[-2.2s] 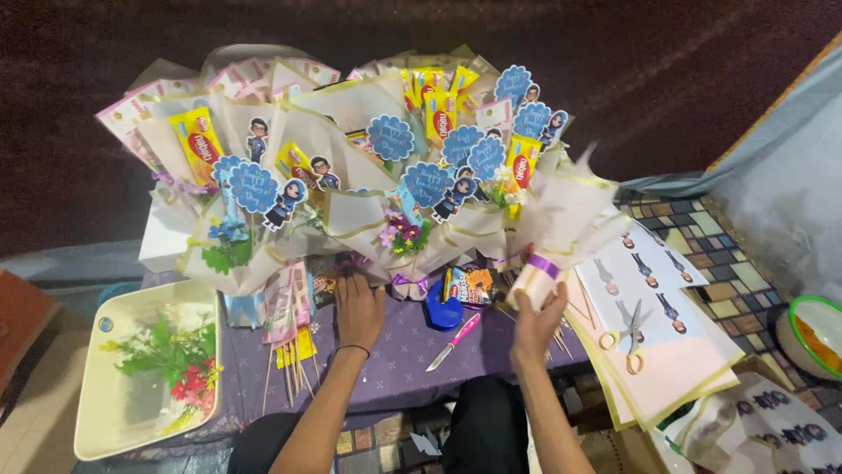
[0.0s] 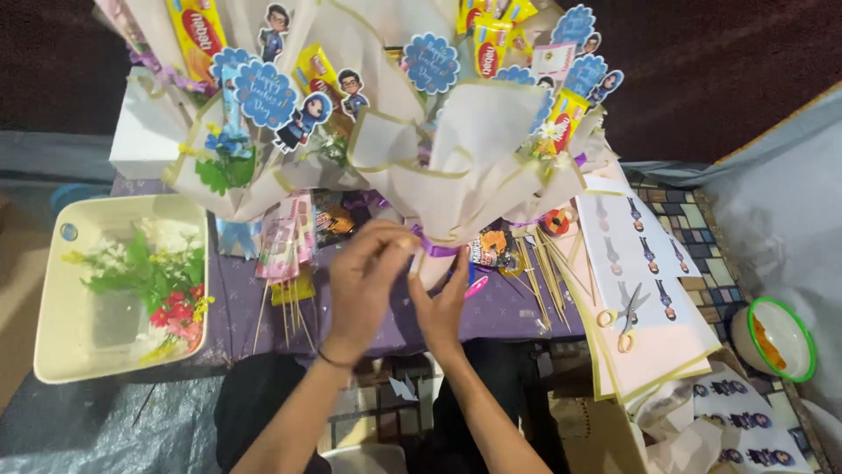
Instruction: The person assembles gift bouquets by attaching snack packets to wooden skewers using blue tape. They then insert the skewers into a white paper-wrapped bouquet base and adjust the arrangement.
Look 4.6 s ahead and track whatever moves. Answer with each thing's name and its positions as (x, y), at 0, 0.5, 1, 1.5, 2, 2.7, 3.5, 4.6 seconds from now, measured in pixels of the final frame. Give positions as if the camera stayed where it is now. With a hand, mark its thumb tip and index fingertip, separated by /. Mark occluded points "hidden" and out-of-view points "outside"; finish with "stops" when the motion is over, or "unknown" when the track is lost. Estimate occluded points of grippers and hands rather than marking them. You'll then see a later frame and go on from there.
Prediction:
white paper-wrapped bouquet base with purple ribbon: (450, 184) (415, 195) (414, 201) (407, 213) (388, 197) (404, 208) (408, 217) (411, 225)
black and blue snack packet on a skewer: (488, 246) (488, 246) (476, 249) (503, 235) (542, 215) (586, 143) (450, 163) (414, 181)
left hand: (417, 258)/(421, 253) (410, 275)/(387, 249) (413, 280)/(388, 244) (407, 288)/(393, 253) (401, 282)/(376, 242) (410, 294)/(387, 255) (412, 299)/(397, 263) (412, 300)/(401, 268)
right hand: (411, 283)/(464, 253) (404, 301)/(435, 257) (478, 264)/(495, 236) (485, 258)/(493, 247) (527, 236)/(547, 210) (570, 150)/(675, 73) (441, 172)/(485, 103) (420, 185)/(436, 123)

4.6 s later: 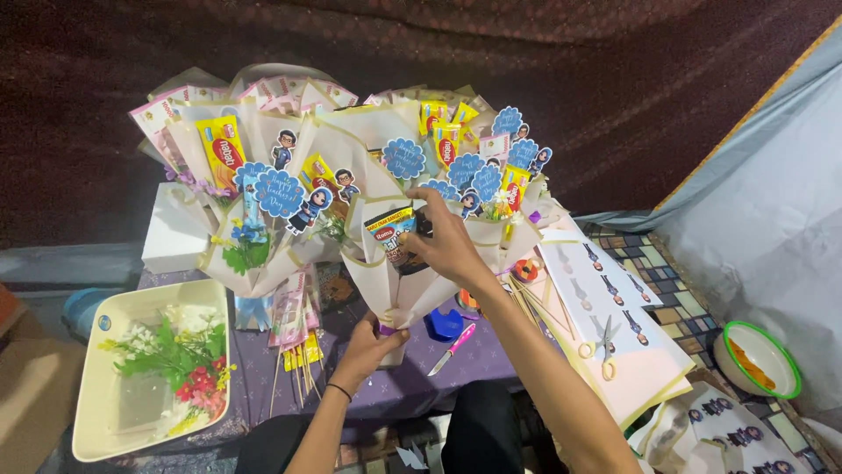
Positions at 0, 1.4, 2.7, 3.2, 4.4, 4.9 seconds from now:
black and blue snack packet on a skewer: (397, 236) (394, 242) (394, 244) (392, 248) (388, 255) (384, 256)
right hand: (402, 238)/(408, 193) (402, 247)/(406, 202) (406, 252)/(411, 203) (403, 260)/(408, 209) (404, 263)/(402, 216) (402, 262)/(401, 219)

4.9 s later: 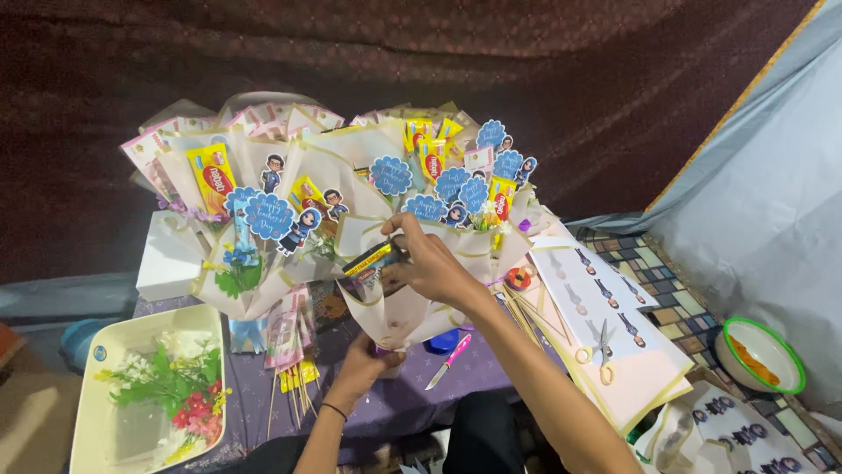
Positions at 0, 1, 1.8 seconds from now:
black and blue snack packet on a skewer: (374, 270) (385, 262) (391, 270)
right hand: (392, 275)/(389, 233) (399, 269)/(397, 224) (400, 237)/(402, 236)

